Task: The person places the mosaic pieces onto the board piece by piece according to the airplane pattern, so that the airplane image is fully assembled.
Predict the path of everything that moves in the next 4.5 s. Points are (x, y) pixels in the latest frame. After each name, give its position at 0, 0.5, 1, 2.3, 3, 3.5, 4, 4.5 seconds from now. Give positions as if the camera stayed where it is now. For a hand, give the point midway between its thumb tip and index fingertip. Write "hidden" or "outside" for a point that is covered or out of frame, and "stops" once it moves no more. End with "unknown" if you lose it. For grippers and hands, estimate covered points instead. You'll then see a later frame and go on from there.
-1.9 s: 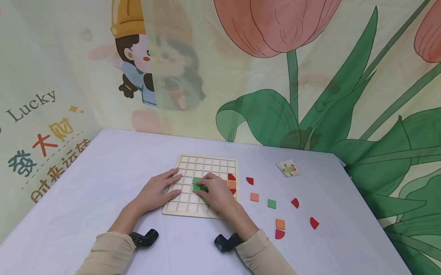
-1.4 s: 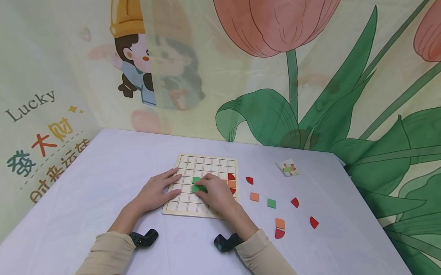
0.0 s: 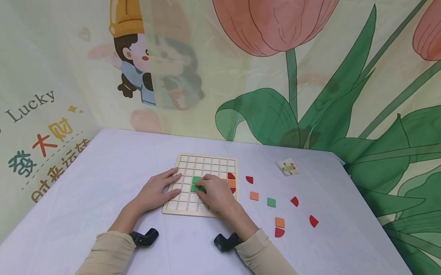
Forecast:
right hand: (194, 189) (194, 189) (194, 189) (211, 179) (246, 175) (263, 187) (263, 194) (264, 197)

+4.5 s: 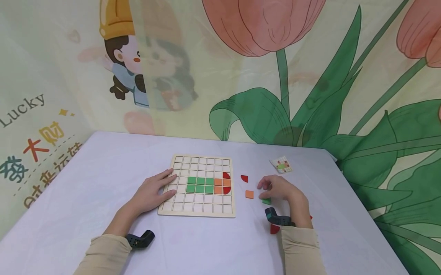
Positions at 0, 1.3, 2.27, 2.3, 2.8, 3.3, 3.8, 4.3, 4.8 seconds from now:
green square tile: (267, 200) (262, 192) (257, 185) (257, 185) (255, 183) (254, 183) (254, 182) (254, 180) (251, 176)
right hand: (258, 195) (256, 194) (256, 188) (256, 187) (256, 185) (255, 185) (255, 184) (255, 182) (252, 179)

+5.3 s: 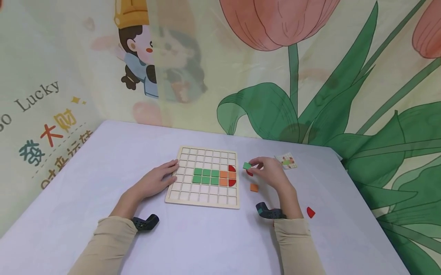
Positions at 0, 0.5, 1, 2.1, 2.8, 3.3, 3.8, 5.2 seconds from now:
green square tile: (247, 166) (217, 167) (193, 172) (188, 178) stops
right hand: (248, 168) (218, 169) (192, 172) (187, 177) (186, 179) (188, 180) (188, 179) (189, 176)

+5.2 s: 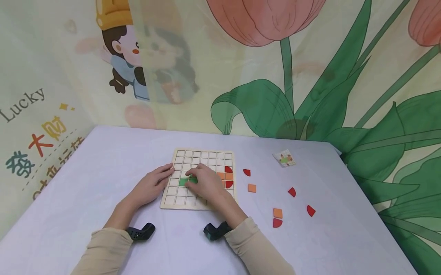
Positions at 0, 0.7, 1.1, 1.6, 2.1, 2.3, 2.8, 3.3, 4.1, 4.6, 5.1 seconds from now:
red quarter-circle tile: (247, 172) (247, 172) (247, 172) (245, 170) (245, 169) (244, 167) (245, 153) (237, 151) (226, 161) (219, 165) (198, 168)
right hand: (185, 180) (227, 163) (243, 167) (244, 173) (243, 171) (241, 170) (241, 155) (236, 152) (224, 162) (217, 167) (196, 170)

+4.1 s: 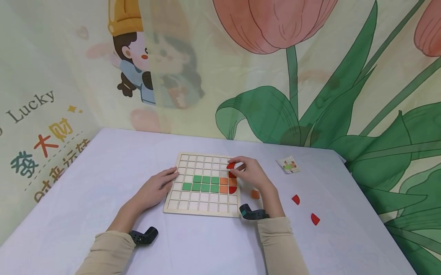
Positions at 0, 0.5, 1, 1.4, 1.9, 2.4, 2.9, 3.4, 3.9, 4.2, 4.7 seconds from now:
red quarter-circle tile: (231, 166) (224, 169) (202, 172) (193, 175) (189, 178) stops
right hand: (228, 167) (221, 172) (200, 174) (190, 175) stops

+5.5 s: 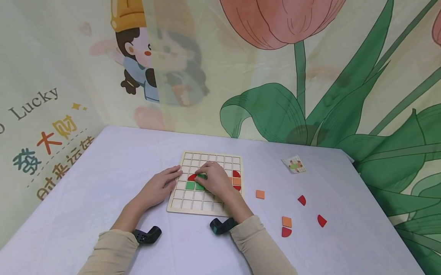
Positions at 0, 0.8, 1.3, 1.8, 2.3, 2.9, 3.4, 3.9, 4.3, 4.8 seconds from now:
red quarter-circle tile: (302, 199) (302, 199) (302, 199) (302, 200) (289, 188) (268, 171) (266, 169) (259, 166) (247, 162) (217, 165)
right hand: (194, 177) (211, 168) (259, 179) (299, 197) (285, 192) (266, 174) (263, 170) (255, 166) (245, 161) (216, 163)

